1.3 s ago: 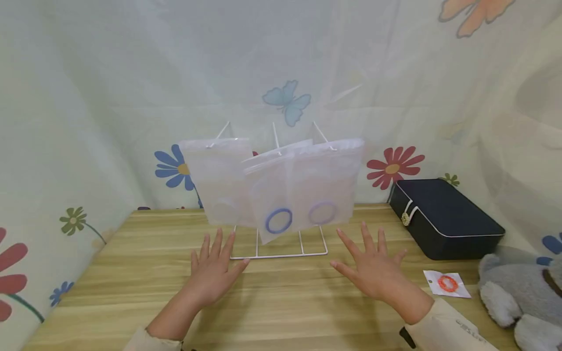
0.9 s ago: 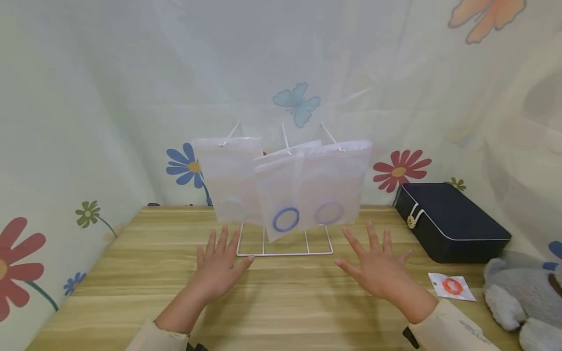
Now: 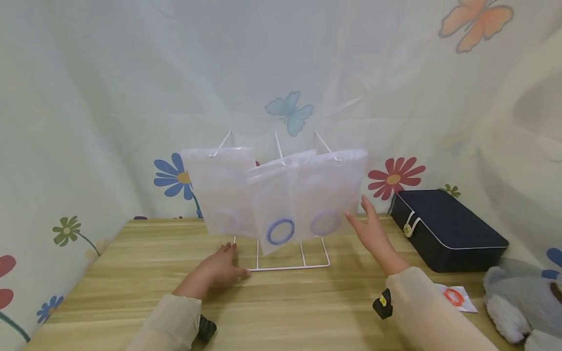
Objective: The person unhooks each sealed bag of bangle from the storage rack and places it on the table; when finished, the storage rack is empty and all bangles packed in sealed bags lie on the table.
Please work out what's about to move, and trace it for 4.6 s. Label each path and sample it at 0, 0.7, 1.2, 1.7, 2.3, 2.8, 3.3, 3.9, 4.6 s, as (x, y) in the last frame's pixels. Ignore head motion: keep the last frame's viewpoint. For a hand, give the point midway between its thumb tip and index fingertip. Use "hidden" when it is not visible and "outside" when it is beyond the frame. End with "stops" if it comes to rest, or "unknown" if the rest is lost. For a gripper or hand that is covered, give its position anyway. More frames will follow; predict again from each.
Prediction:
sealed bag with purple bangle: (328, 194) (336, 200) (343, 202) (363, 205) (424, 198) (389, 227) (373, 242) (369, 245) (363, 249)
right hand: (349, 203) (350, 228) (367, 230) (404, 228) (454, 227) (413, 232) (391, 242) (391, 245) (364, 211)

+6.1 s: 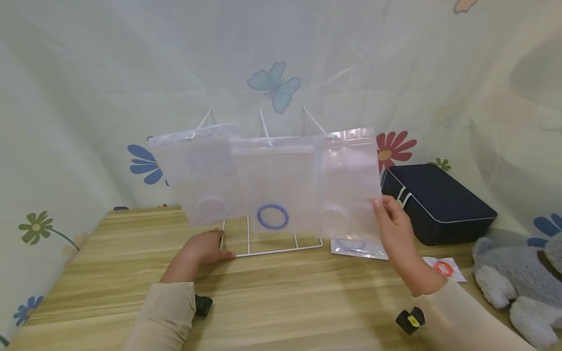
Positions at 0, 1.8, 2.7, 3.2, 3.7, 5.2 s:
sealed bag with clear bangle: (350, 185) hidden hidden (392, 295) stops

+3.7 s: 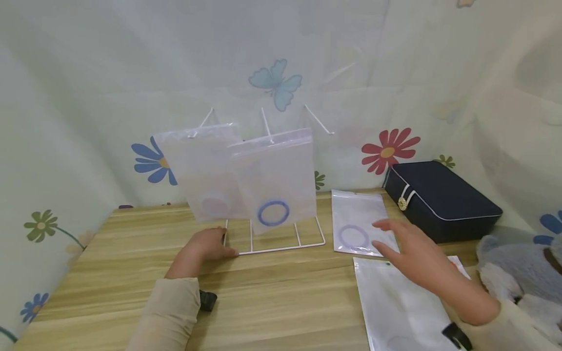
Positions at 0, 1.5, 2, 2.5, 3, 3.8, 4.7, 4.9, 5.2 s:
sealed bag with blue bangle: (275, 183) (285, 189) (289, 200) (302, 236) (302, 290) (311, 309) (325, 307) (323, 306) (307, 309)
right hand: (365, 234) (308, 211) (311, 223) (312, 239) (314, 290) (348, 328) (369, 322) (368, 315) (342, 265)

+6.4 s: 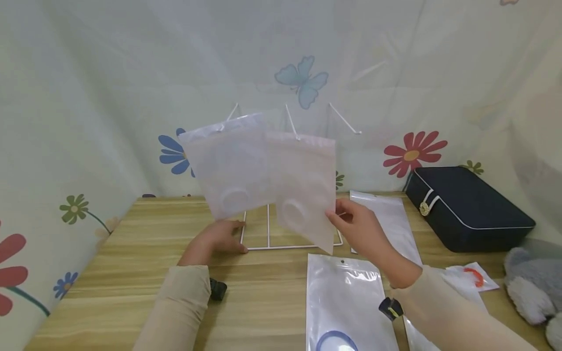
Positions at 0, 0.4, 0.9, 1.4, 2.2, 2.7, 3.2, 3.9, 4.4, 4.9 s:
sealed bag with white bangle: (301, 189) (305, 195) (308, 204) (297, 262) (256, 307) (253, 311) (254, 305) stops
left hand: (242, 235) (242, 235) (243, 235) (242, 235) (242, 233) (242, 234) (242, 234) (241, 235) (238, 237) (191, 172)
right hand: (319, 211) (320, 219) (320, 228) (297, 259) (280, 310) (289, 316) (303, 259) (318, 237) (322, 245) (322, 245)

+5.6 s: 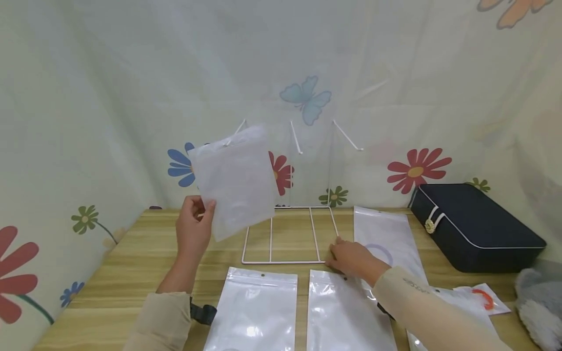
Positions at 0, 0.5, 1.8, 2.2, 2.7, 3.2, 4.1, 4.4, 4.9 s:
sealed bag with pale translucent bangle: (234, 182) (223, 194) (177, 210) (198, 222) (201, 233) (202, 236) (206, 253) stops
sealed bag with blue bangle: hidden (244, 182) (244, 182) (244, 182) (244, 182) (244, 182) (235, 181) (235, 187) (233, 201)
left hand: (208, 200) (191, 203) (151, 212) (174, 213) (175, 224) (179, 229) (209, 179) (208, 180) (196, 186)

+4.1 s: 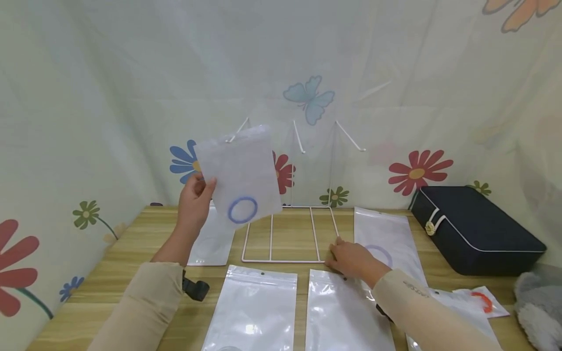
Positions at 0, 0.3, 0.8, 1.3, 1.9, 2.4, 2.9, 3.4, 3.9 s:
sealed bag with blue bangle: (240, 177) (241, 183) (239, 196) (230, 202) (216, 210) hidden (166, 250) (138, 300) (138, 319)
left hand: (211, 176) (209, 178) (198, 184) (190, 184) (182, 181) (174, 173) (137, 221) (114, 258) (126, 273)

